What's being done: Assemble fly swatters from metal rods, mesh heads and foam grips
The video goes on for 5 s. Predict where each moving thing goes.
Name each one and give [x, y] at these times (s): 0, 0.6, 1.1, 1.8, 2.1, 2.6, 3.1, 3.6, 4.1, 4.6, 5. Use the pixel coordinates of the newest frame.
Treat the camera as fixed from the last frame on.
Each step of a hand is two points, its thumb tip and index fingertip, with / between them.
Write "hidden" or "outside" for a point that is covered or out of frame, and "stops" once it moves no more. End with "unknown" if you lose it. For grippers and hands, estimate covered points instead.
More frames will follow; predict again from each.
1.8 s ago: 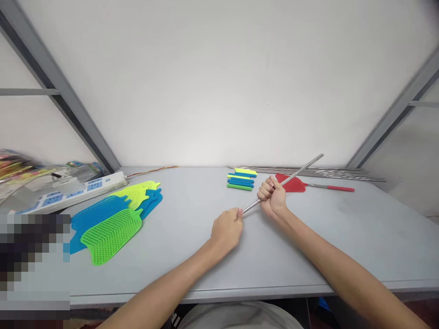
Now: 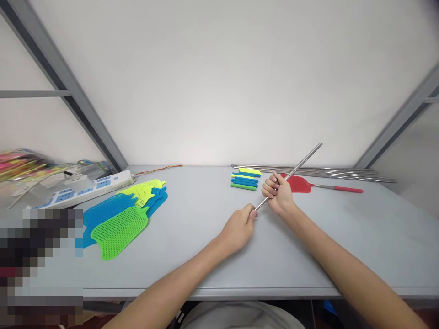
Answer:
telescopic metal rod: [283, 182] [285, 182] [280, 191] [279, 193] [279, 192] [278, 193] [276, 195] [273, 199] stops
left hand: [255, 211]/[257, 219] [264, 215]/[268, 219] [264, 215]/[266, 230] [264, 216]/[262, 230] [265, 216]/[262, 230] [264, 218]/[262, 231] [264, 220]/[261, 231] stops
right hand: [275, 172]/[277, 182] [283, 165]/[288, 172] [277, 173]/[283, 178] [276, 174]/[282, 180] [277, 174]/[283, 180] [275, 175]/[281, 182] [275, 176]/[280, 183] [274, 177]/[279, 185] [272, 180]/[277, 188] stops

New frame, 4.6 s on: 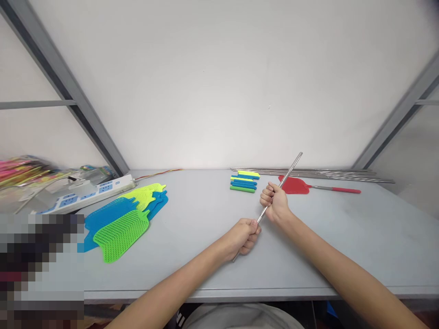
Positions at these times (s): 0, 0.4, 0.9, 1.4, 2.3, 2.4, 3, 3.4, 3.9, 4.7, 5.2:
telescopic metal rod: [270, 202] [270, 203] [269, 203] [267, 200] [282, 188] [282, 188] [284, 191] [287, 189] [287, 190] [291, 183] [290, 184]
left hand: [261, 221]/[257, 233] [260, 220]/[257, 234] [260, 220]/[257, 231] [261, 215]/[262, 230] [260, 212]/[261, 228] [261, 212]/[261, 227] [261, 215]/[263, 230] [260, 216]/[263, 231] [263, 219]/[261, 232] [268, 222]/[262, 238] [266, 223]/[262, 239]
right hand: [269, 183]/[274, 191] [270, 184]/[274, 192] [266, 187]/[270, 196] [265, 181]/[269, 189] [282, 170]/[285, 173] [282, 169]/[285, 173] [289, 170]/[294, 172] [296, 167]/[301, 171] [295, 166]/[301, 171] [296, 159]/[298, 170] [295, 161]/[297, 171]

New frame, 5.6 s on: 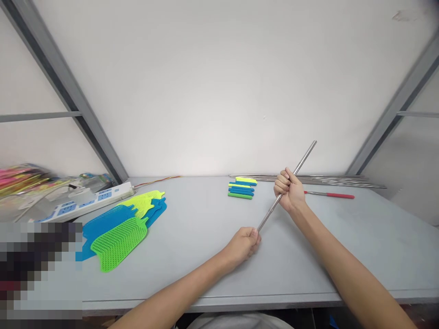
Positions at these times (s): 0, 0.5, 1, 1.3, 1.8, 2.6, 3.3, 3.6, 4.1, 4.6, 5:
left hand: [262, 229]/[257, 244] [262, 228]/[258, 243] [263, 225]/[259, 241] [261, 221]/[261, 239] [259, 219]/[262, 236] [256, 219]/[254, 238] [254, 219]/[252, 239] [254, 219]/[252, 238] [256, 220]/[254, 241] [258, 220]/[257, 240] [258, 218]/[256, 237]
right hand: [289, 169]/[290, 178] [281, 173]/[284, 183] [282, 171]/[284, 180] [284, 172]/[288, 180] [291, 171]/[296, 178] [288, 170]/[291, 179] [287, 171]/[290, 182] [286, 173]/[290, 183] [281, 176]/[283, 186] [274, 178]/[276, 188] [273, 177]/[276, 186]

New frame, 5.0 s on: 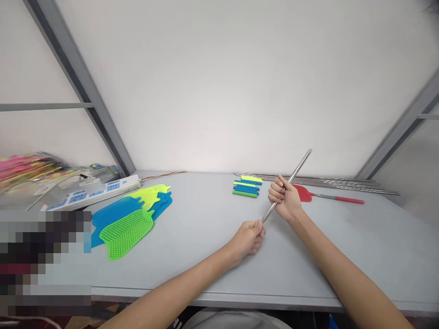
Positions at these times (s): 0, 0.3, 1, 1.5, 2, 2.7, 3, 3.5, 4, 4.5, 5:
telescopic metal rod: [283, 192] [283, 192] [275, 198] [281, 200] [283, 202] [283, 207] [282, 206] stops
left hand: [263, 217]/[261, 236] [264, 217]/[262, 235] [250, 206]/[251, 219] [254, 210]/[258, 218] [257, 215]/[259, 221] stops
right hand: [281, 176]/[284, 186] [282, 176]/[284, 185] [302, 176]/[306, 180] [314, 179]/[319, 181] [319, 178]/[322, 184] [313, 186]/[319, 189] [312, 187]/[319, 190] [310, 188]/[316, 191] stops

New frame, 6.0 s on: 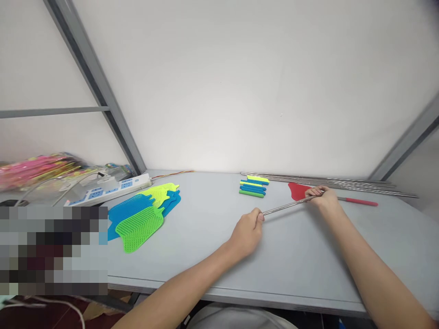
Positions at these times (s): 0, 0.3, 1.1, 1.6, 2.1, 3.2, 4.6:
telescopic metal rod: [285, 207] [285, 207] [282, 209] [277, 209] stops
left hand: [261, 215]/[265, 223] [260, 215]/[263, 225] [263, 220]/[259, 229] [255, 222]/[256, 225] [259, 223]/[257, 231] stops
right hand: [317, 187]/[323, 192] [317, 188]/[323, 192] [308, 185]/[314, 189] [308, 178]/[310, 184] [299, 178]/[302, 186] [295, 180]/[298, 189] [292, 184]/[293, 192]

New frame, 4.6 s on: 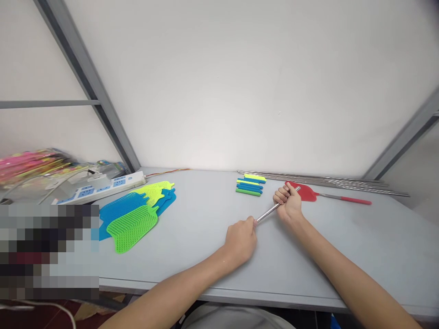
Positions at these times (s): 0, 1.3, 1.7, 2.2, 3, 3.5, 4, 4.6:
left hand: [255, 222]/[253, 229] [262, 219]/[260, 229] [259, 216]/[256, 226] [253, 212]/[250, 220] [254, 214]/[250, 225] [251, 215]/[248, 225] [254, 218]/[249, 228] [255, 214]/[253, 227]
right hand: [289, 183]/[289, 191] [290, 183]/[291, 190] [293, 184]/[296, 190] [305, 187]/[308, 192] [295, 187]/[299, 199] [294, 189]/[297, 201] [297, 186]/[299, 199] [302, 185]/[305, 197]

